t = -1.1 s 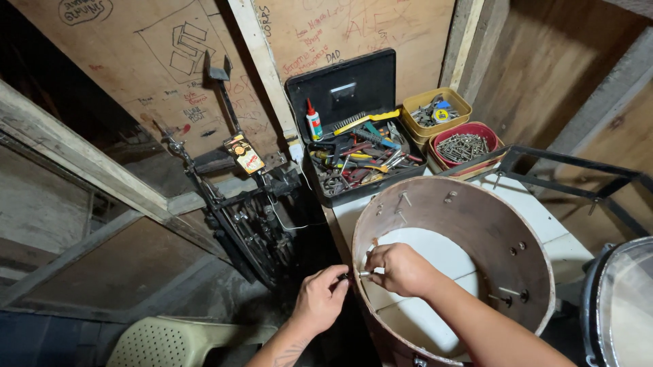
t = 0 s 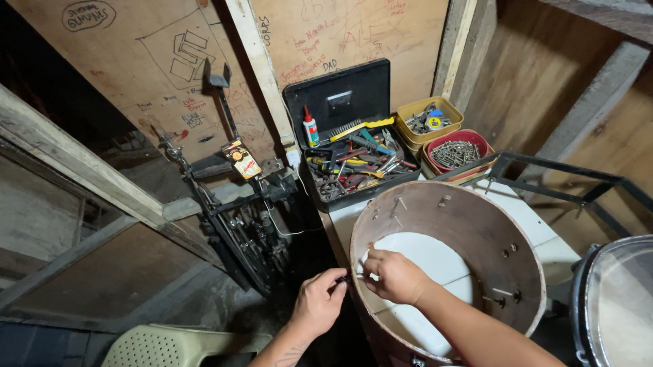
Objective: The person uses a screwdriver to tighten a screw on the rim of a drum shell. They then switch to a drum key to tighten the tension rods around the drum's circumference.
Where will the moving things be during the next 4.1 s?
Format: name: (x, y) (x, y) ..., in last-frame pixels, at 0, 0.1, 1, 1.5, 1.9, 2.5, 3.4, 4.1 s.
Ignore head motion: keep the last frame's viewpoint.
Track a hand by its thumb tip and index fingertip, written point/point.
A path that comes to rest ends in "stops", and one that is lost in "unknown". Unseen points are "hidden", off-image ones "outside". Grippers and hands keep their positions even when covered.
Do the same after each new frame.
silver L-shaped socket wrench: (364, 275) (367, 276) (370, 275) (371, 293) (377, 299) (372, 274) (368, 288) (373, 278)
left hand: (343, 284)/(346, 272) (344, 285)/(346, 272) (282, 253)/(327, 258) (344, 286)/(346, 270) stops
right hand: (361, 278)/(370, 275) (362, 280)/(363, 274) (361, 284)/(362, 277) (359, 280)/(369, 294) (362, 279)/(366, 292) (364, 285)/(361, 273) (359, 280)/(367, 290) (371, 286)/(381, 288)

